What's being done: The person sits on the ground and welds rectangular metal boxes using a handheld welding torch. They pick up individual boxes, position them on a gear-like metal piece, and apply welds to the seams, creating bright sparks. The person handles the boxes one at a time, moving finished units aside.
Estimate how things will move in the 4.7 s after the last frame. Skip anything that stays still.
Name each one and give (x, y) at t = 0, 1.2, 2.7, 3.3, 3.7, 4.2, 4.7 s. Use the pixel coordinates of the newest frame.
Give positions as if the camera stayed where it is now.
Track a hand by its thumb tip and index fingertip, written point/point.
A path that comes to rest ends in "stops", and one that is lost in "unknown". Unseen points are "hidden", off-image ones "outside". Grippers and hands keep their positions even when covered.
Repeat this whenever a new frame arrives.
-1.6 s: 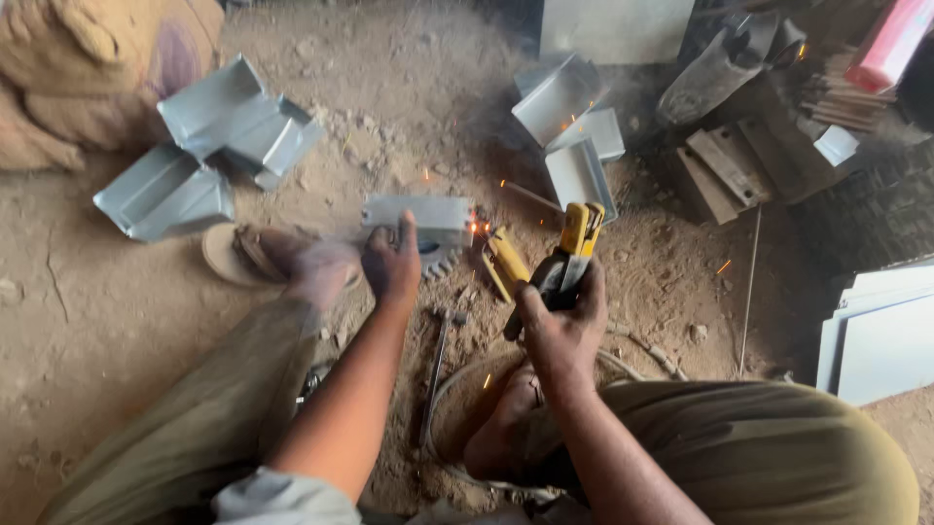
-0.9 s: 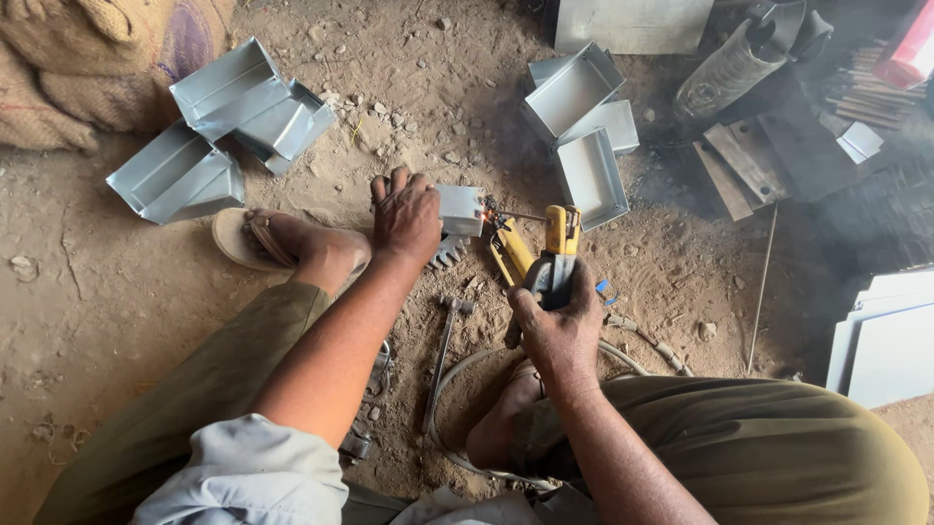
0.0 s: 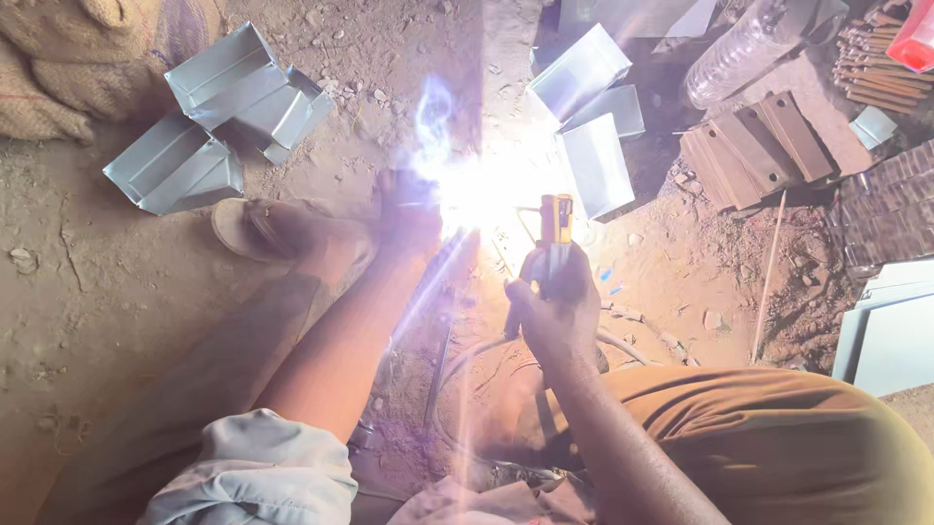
yellow and black welding electrode holder: (552, 248) (562, 256) (562, 230) (561, 227) (582, 221) (540, 238) (523, 237)
rectangular sheet metal box: (435, 201) (421, 210) (449, 205) (450, 207) (457, 197) (449, 196) (449, 193)
left hand: (437, 185)/(427, 176) (435, 251)/(422, 178) (438, 228)/(440, 223) (439, 221)/(441, 212) (420, 189)/(413, 168) (427, 207)/(416, 181) (429, 208)/(417, 181)
right hand: (519, 290)/(544, 255) (526, 282)/(549, 261) (533, 262)/(578, 220) (531, 259)/(569, 220) (542, 254)/(591, 213) (501, 277)/(548, 208) (488, 284)/(533, 209)

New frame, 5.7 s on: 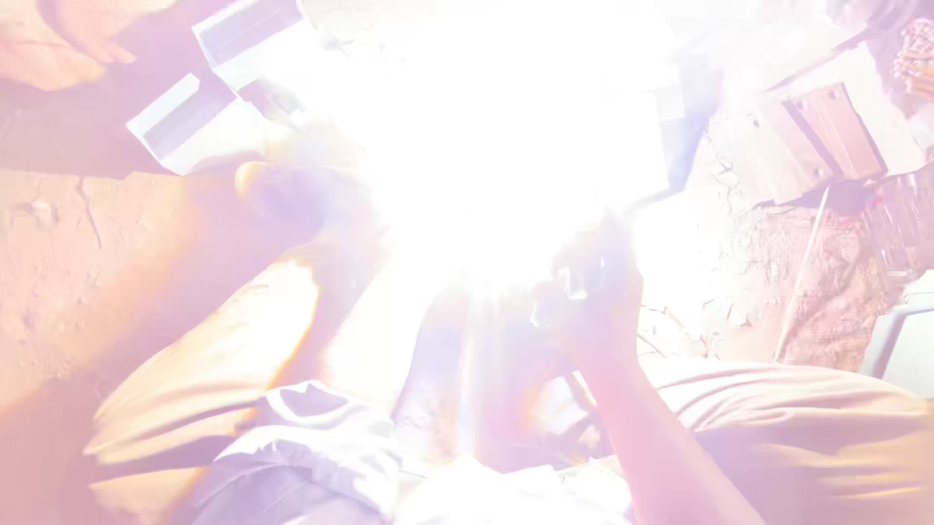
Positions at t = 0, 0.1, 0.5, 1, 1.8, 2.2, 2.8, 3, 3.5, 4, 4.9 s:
yellow and black welding electrode holder: (581, 241) (586, 221) (568, 218) (568, 222) (808, 313) (810, 328) (706, 315) (691, 308) (670, 312) (666, 282) (595, 226)
rectangular sheet metal box: (493, 172) (493, 172) (494, 173) (495, 173) (533, 177) (668, 76) stops
rectangular sheet metal box: (254, 41) (254, 41) (254, 41) (254, 41) (254, 41) (254, 41) (254, 41) (254, 41) (248, 35) (445, 188) (453, 192)
left hand: (459, 176)/(452, 152) (456, 175)/(454, 155) (456, 178)/(453, 158) (454, 183)/(452, 157) (509, 163)/(508, 170) (631, 117)/(614, 157) (262, 178)/(236, 160) (261, 126)/(236, 91) (263, 63)/(264, 49) (440, 163)/(444, 159) (463, 220)/(440, 178)
right hand: (555, 255)/(582, 210) (538, 264)/(587, 195) (526, 257)/(577, 186) (525, 261)/(573, 182) (726, 333)/(787, 298) (731, 344)/(799, 305) (681, 326)/(679, 310) (655, 310)/(645, 309) (644, 330)/(647, 315) (643, 296)/(638, 278) (561, 265)/(608, 207)

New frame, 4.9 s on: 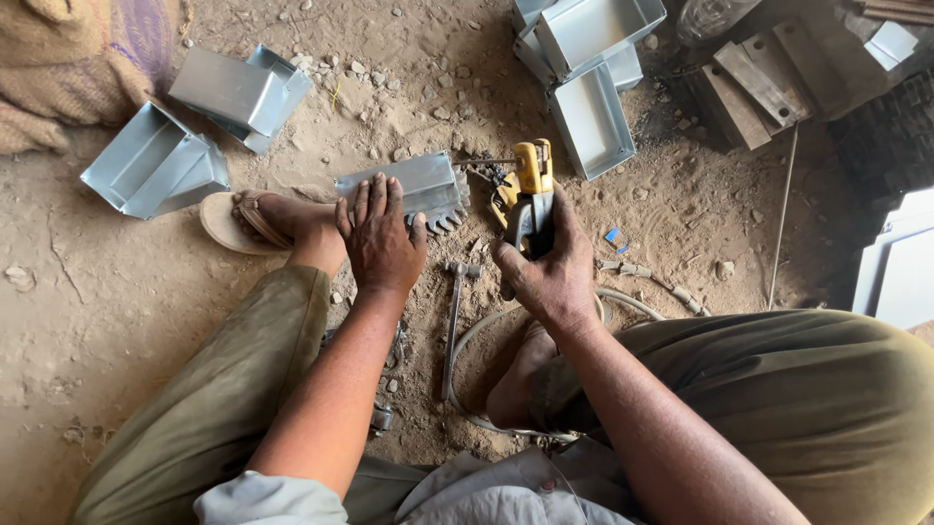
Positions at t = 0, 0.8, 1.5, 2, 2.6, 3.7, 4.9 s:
yellow and black welding electrode holder: (531, 200) (527, 199) (525, 197) (521, 195) (523, 197) (521, 202) (555, 191)
right hand: (503, 245)/(543, 178) (498, 245)/(540, 180) (497, 245)/(537, 178) (498, 247)/(523, 186) (496, 244)/(535, 175) (495, 255)/(533, 178) (517, 238)/(570, 181)

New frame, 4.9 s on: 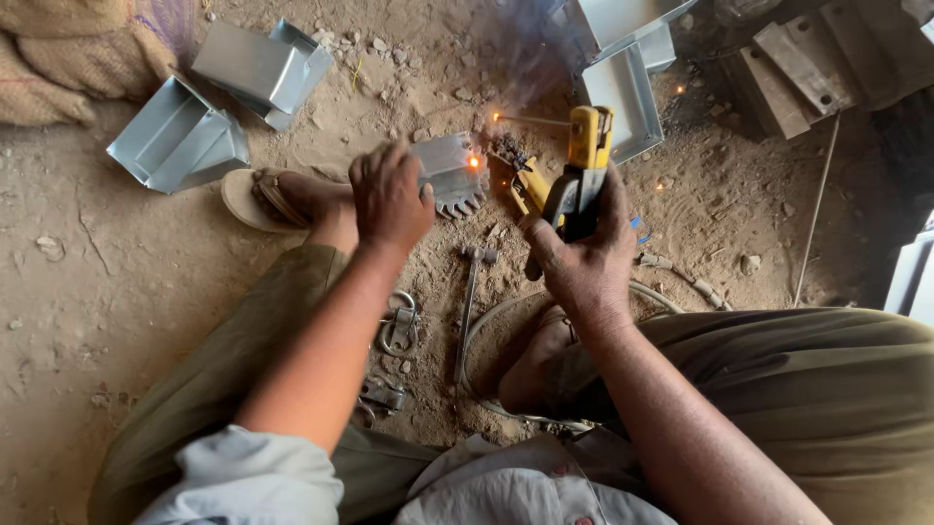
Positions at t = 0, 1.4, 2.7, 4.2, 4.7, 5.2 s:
yellow and black welding electrode holder: (581, 175) (534, 206) (550, 197) (579, 185) (610, 173) (580, 187)
rectangular sheet metal box: (428, 169) (418, 149) (422, 149) (416, 156) (419, 164) (436, 165)
left hand: (426, 181)/(413, 159) (408, 141)/(405, 169) (410, 142)/(409, 171) (407, 141)/(413, 153) (426, 171)/(435, 167) (408, 170)/(422, 165)
right hand: (540, 223)/(597, 164) (505, 257)/(553, 184) (512, 245)/(566, 178) (531, 236)/(578, 179) (549, 220)/(615, 162) (538, 233)/(598, 169)

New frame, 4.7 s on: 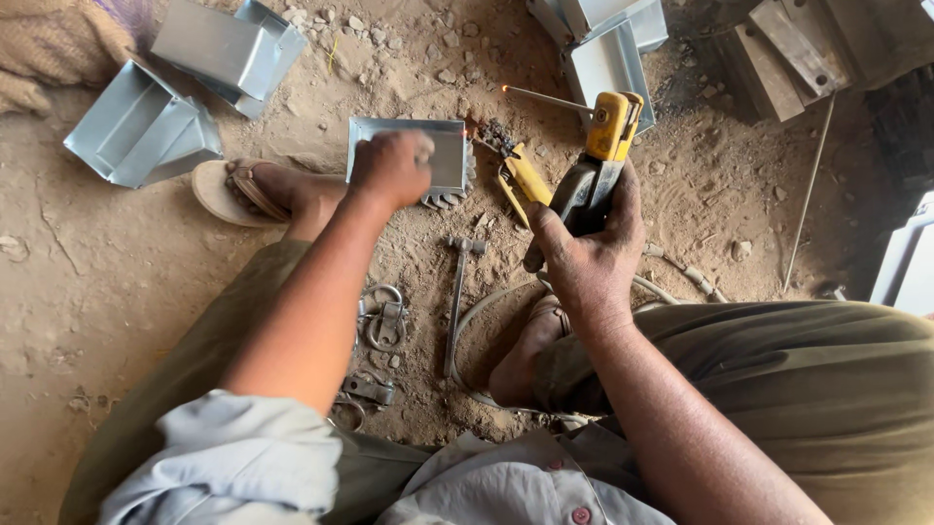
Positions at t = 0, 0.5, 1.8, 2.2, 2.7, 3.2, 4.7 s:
yellow and black welding electrode holder: (601, 163) (571, 178) (523, 186) (523, 186) (526, 185) (528, 184) (535, 173)
left hand: (415, 163)/(425, 158) (397, 161)/(412, 157) (403, 149)/(416, 125) (401, 148)/(416, 139) (412, 156)/(416, 127) (408, 148)/(417, 142) (403, 139)/(412, 111)
right hand: (540, 210)/(607, 152) (529, 224)/(589, 160) (498, 244)/(523, 156) (497, 238)/(536, 160) (500, 237)/(538, 156) (500, 236)/(541, 156) (498, 228)/(548, 147)

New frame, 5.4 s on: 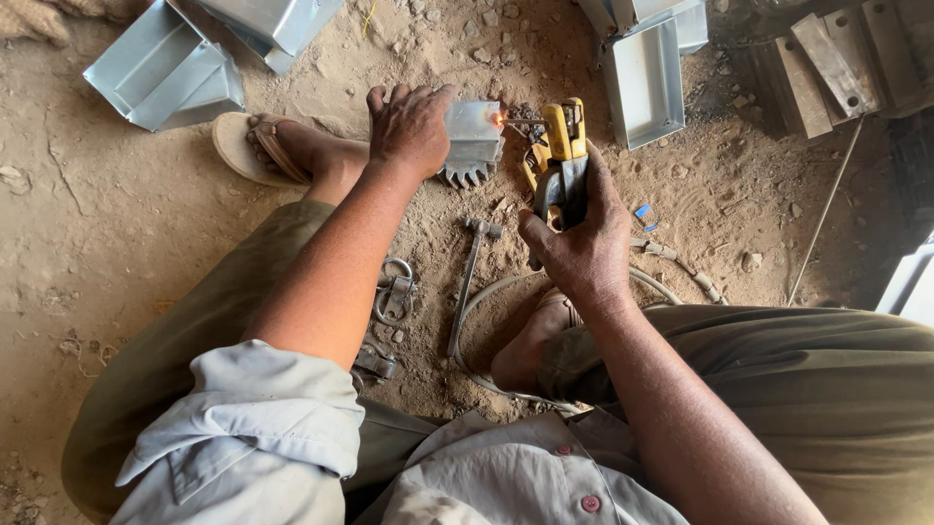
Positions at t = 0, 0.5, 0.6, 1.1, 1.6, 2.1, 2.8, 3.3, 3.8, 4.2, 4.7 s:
yellow and black welding electrode holder: (563, 165) (567, 164) (578, 161) (564, 168) (564, 171) (605, 155) (591, 164) (600, 158) (626, 152) (629, 144) (576, 154)
rectangular sheet metal box: (451, 131) (452, 127) (449, 132) (451, 129) (452, 132) (453, 136) (445, 113) (450, 113) (455, 116) (481, 107) (490, 113)
left hand: (438, 112)/(447, 86) (439, 124)/(440, 106) (438, 112)/(445, 102) (435, 111)/(447, 85) (433, 126)/(446, 89) (434, 118)/(441, 118) (443, 122)/(443, 129) (452, 115)/(447, 132) (463, 113)/(455, 84) (451, 105)/(439, 76) (465, 113)/(454, 91)
right hand: (526, 215)/(581, 139) (537, 223)/(573, 141) (533, 209)/(590, 132) (528, 224)/(578, 145) (533, 229)/(572, 143) (558, 211)/(621, 142) (542, 212)/(610, 144) (555, 201)/(608, 146) (574, 194)/(626, 150) (568, 191)/(637, 131) (531, 210)/(596, 120)

